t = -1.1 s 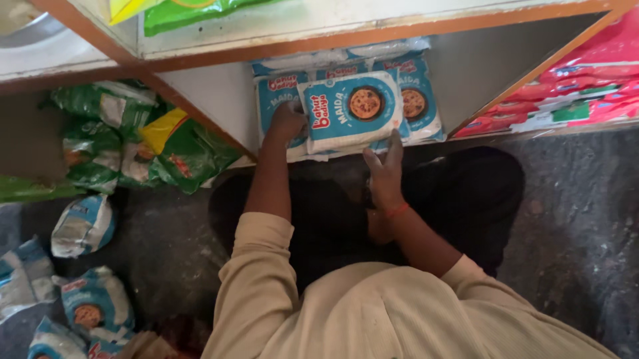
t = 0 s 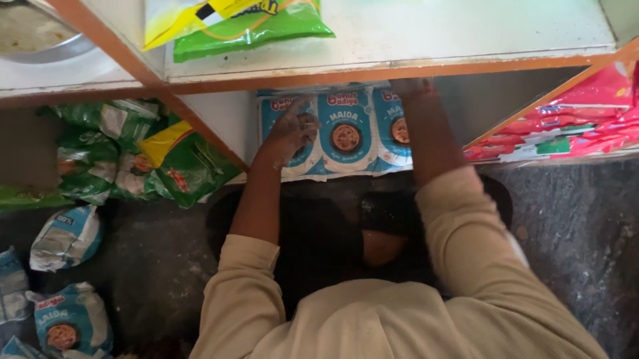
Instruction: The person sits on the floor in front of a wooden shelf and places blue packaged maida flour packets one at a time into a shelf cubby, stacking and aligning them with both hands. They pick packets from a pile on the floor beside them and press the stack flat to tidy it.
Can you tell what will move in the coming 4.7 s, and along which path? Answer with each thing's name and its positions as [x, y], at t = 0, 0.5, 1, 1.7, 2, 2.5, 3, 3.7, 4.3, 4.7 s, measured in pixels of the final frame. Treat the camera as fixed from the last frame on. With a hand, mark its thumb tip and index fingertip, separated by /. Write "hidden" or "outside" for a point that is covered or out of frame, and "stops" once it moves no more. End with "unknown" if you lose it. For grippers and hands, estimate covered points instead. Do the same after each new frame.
blue and white maida flour packet: hidden hidden [423, 48] [386, 69] stops
blue and white maida flour packet: [72, 321] [72, 321] [72, 321] [59, 316] [67, 311] [96, 288] [187, 226] [349, 105] [354, 126] [354, 133]
left hand: [314, 125]/[312, 96] [321, 132]/[318, 103] [251, 198]/[253, 163] [55, 321]/[31, 338] [84, 300]/[65, 315] [89, 281]/[76, 298] [151, 231]/[134, 212] [315, 148]/[302, 131] [363, 132]/[346, 105] [349, 157]/[328, 112]
right hand: [393, 39]/[404, 23] [388, 41]/[407, 19] [372, 40]/[377, 16] [367, 142]/[370, 128] [388, 156]/[390, 142] [377, 168]/[377, 151] [342, 235]/[322, 190] [366, 135]/[362, 123] [357, 133]/[360, 101] [356, 128]/[366, 95]

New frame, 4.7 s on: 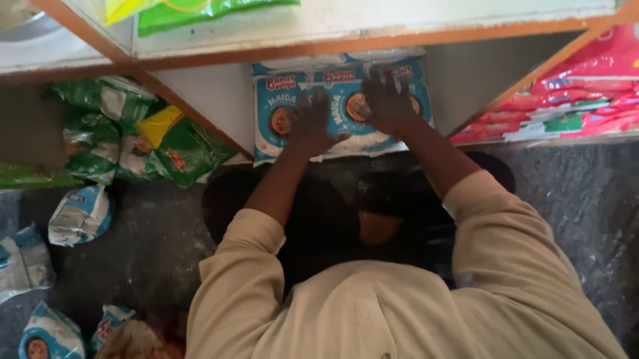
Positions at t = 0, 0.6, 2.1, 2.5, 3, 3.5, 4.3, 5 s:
blue and white maida flour packet: [351, 112] [359, 116] [359, 115] [355, 150] [289, 72] hidden hidden hidden
blue and white maida flour packet: [112, 324] [112, 324] [112, 324] [112, 324] [112, 324] [112, 324] [111, 344] [56, 252]
left hand: [349, 137]/[327, 90] [339, 134]/[321, 85] [377, 105]/[362, 82] [346, 141]/[331, 126] [282, 120]/[267, 100] [295, 136]/[296, 116] [125, 288]/[110, 310] [40, 256]/[33, 274]
right hand: [356, 107]/[366, 72] [311, 131]/[312, 104] [369, 150]/[360, 148] [372, 155]/[358, 148] [335, 45]/[323, 40] [323, 96]/[322, 85] [356, 108]/[350, 114] [359, 114]/[353, 107]

